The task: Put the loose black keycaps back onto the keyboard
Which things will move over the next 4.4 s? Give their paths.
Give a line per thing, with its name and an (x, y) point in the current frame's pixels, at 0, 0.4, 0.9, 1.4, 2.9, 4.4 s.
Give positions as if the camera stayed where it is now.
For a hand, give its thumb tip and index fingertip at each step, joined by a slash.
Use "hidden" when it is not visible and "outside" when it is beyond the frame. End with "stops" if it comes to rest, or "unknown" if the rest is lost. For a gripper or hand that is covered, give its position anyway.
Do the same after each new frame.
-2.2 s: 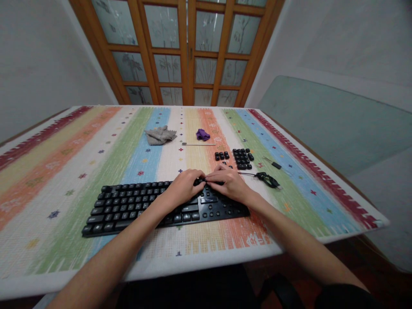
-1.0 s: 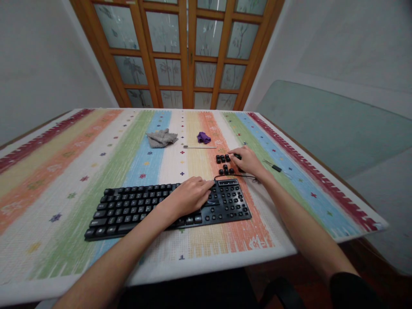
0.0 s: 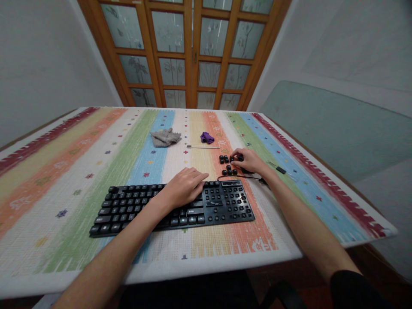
pair of black keycaps: (232, 160) (228, 165) (217, 185) (218, 187) stops
left hand: (203, 183)/(209, 179) (205, 183)/(210, 179) (213, 194)/(217, 190) (216, 194)/(220, 192) (218, 193)/(218, 191) (208, 188)/(217, 186)
right hand: (232, 162)/(231, 159) (228, 170)/(229, 164) (222, 199)/(218, 191) (222, 199)/(219, 197) (227, 197)/(218, 192) (222, 199)/(220, 199)

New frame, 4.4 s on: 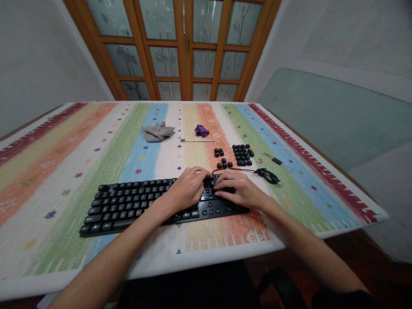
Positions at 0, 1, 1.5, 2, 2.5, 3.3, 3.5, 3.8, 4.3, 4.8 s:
black keycap: (221, 150) (221, 150) (221, 150) (221, 150) (221, 150) (220, 150) (221, 149) (215, 157) (204, 180) (205, 183)
left hand: (202, 183)/(211, 180) (212, 192)/(214, 190) (213, 192)/(212, 194) (211, 190)/(216, 186) (213, 195)/(216, 190) (203, 182)/(203, 179) (202, 182)/(203, 179) (199, 179)/(202, 176) (205, 189)/(206, 186) (206, 187)/(207, 186)
right hand: (216, 193)/(215, 193) (218, 193)/(213, 196) (220, 194)/(215, 196) (234, 164)/(227, 162) (225, 152)/(220, 150) (225, 151)/(220, 151) (224, 150)/(221, 150) (219, 159)/(216, 157) (210, 187)/(205, 188) (210, 187)/(205, 190)

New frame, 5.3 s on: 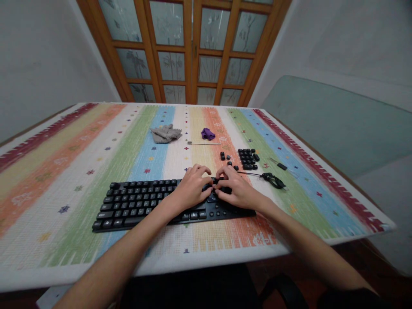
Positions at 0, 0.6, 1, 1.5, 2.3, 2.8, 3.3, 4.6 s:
black keycap: (228, 157) (229, 157) (229, 156) (215, 184) (213, 187) (215, 189) (215, 189) (214, 192)
left hand: (212, 188)/(212, 187) (205, 178)/(205, 178) (205, 179)/(206, 180) (208, 183)/(209, 184) (211, 190)/(211, 190) (214, 194)/(214, 194) (215, 193)/(214, 194) (202, 177)/(202, 179)
right hand: (216, 191)/(215, 194) (229, 157)/(228, 156) (228, 155)/(227, 154) (218, 189)/(215, 187) (216, 196)/(212, 197) (219, 198)/(214, 197) (215, 198)/(214, 197) (228, 155)/(219, 156)

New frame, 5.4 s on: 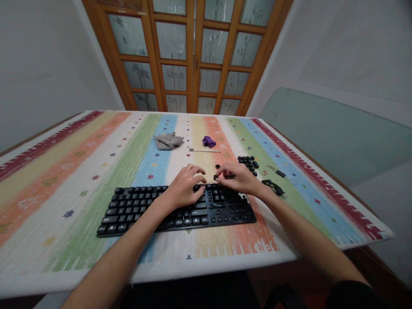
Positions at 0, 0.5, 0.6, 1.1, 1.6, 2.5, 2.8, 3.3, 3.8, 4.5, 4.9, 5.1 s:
black keycap: (216, 177) (208, 187) (209, 187) (211, 187) (211, 188) (210, 192) stops
black keycap: (218, 167) (218, 167) (218, 167) (218, 167) (218, 167) (216, 165) (214, 174) (217, 186) (217, 185) (214, 192) (212, 197) (212, 197)
left hand: (204, 186)/(206, 187) (206, 194)/(208, 193) (207, 194)/(208, 194) (208, 194)/(209, 195) (209, 194)/(208, 195) (204, 185)/(207, 184) (212, 188)/(211, 176) (215, 191)/(213, 187) (214, 188)/(216, 183) (210, 195)/(213, 192) (210, 200)/(210, 200) (210, 200)/(212, 199)
right hand: (217, 179)/(217, 177) (211, 194)/(209, 196) (211, 194)/(209, 196) (213, 198)/(211, 198) (211, 197)/(213, 200) (216, 164)/(213, 164) (216, 175)/(212, 173) (218, 189)/(213, 187) (217, 188)/(213, 182) (215, 196)/(213, 192) (214, 200)/(212, 198) (214, 200)/(214, 201)

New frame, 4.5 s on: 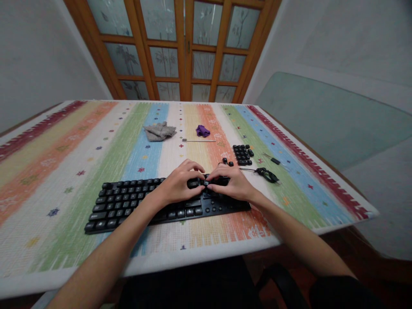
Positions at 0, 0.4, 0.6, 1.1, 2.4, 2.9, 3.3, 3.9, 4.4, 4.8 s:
black keycap: (230, 164) (230, 164) (230, 164) (230, 164) (230, 164) (221, 178) (222, 207) stops
left hand: (203, 186)/(207, 183) (203, 191)/(204, 191) (204, 191)/(206, 190) (205, 191)/(203, 195) (202, 178)/(203, 179) (202, 178)/(202, 180) (202, 177)/(203, 179) (210, 189)/(210, 189) (221, 209)/(218, 209) (220, 210)/(215, 215)
right hand: (208, 186)/(207, 183) (208, 191)/(206, 189) (207, 191)/(207, 191) (207, 190)/(210, 194) (232, 165)/(228, 165) (225, 182)/(224, 177) (224, 210)/(222, 204) stops

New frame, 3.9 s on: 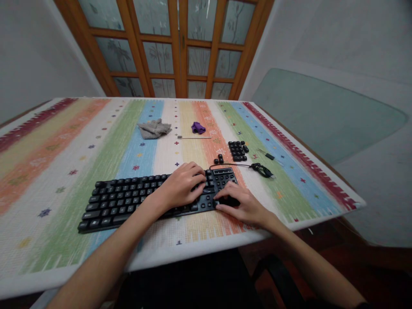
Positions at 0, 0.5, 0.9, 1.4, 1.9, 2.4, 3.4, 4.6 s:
black keycap: (220, 157) (220, 157) (220, 157) (220, 157) (220, 157) (219, 157) (207, 194) (207, 195)
left hand: (205, 185)/(206, 185) (217, 204)/(214, 204) (215, 205)/(211, 210) (205, 184)/(208, 185) (195, 173)/(199, 172) (196, 176)/(200, 175) (206, 199)/(202, 200) (206, 199)/(205, 202)
right hand: (219, 207)/(215, 200) (218, 206)/(218, 200) (218, 206)/(216, 202) (227, 172)/(223, 171) (224, 158)/(217, 159) (223, 159)/(219, 156) (213, 198)/(209, 194) (214, 196)/(208, 197)

